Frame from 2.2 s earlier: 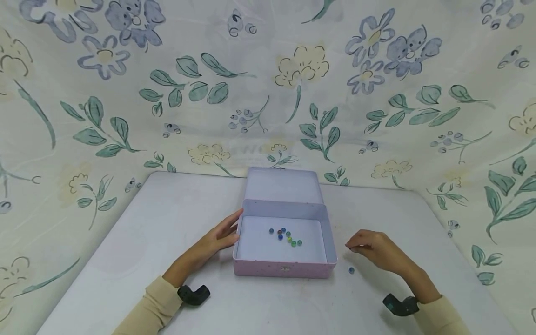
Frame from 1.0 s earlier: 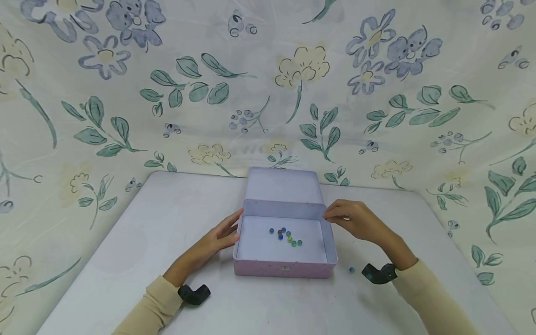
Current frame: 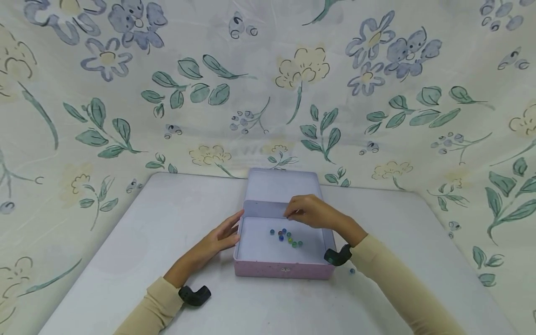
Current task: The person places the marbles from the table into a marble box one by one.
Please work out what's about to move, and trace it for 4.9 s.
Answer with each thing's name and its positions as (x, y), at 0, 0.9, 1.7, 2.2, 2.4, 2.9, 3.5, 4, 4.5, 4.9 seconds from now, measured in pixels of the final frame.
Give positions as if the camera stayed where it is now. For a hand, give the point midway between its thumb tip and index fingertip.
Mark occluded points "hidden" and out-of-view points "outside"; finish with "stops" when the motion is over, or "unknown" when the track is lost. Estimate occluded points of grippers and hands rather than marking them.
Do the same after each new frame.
dark blue glass marble: (288, 218) (275, 222) (274, 233) (274, 235) (274, 236) (275, 236) (281, 238) stops
right hand: (274, 219) (261, 222) (259, 233) (259, 235) (260, 236) (260, 238) (260, 228) (281, 220) (312, 226) (329, 236)

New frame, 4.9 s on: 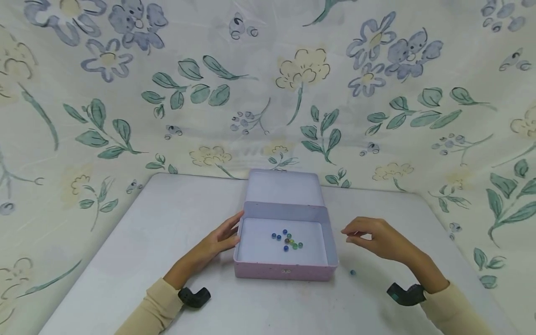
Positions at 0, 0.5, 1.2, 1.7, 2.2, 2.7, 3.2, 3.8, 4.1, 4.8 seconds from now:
teal blue glass marble: (353, 273) (353, 273) (353, 273) (351, 273) (351, 274) (352, 267) (348, 243) (316, 219) (301, 214) (283, 216)
right hand: (330, 237) (336, 253) (336, 268) (334, 273) (334, 273) (336, 267) (331, 243) (302, 221) (287, 216) (269, 218)

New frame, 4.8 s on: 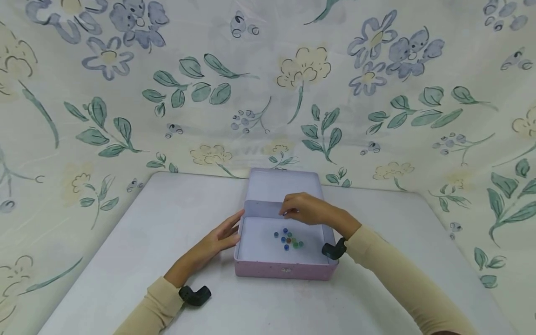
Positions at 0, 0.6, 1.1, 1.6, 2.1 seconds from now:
teal blue glass marble: (284, 215) (277, 223) (279, 229) stops
right hand: (270, 217) (263, 225) (263, 230) (263, 233) (262, 221)

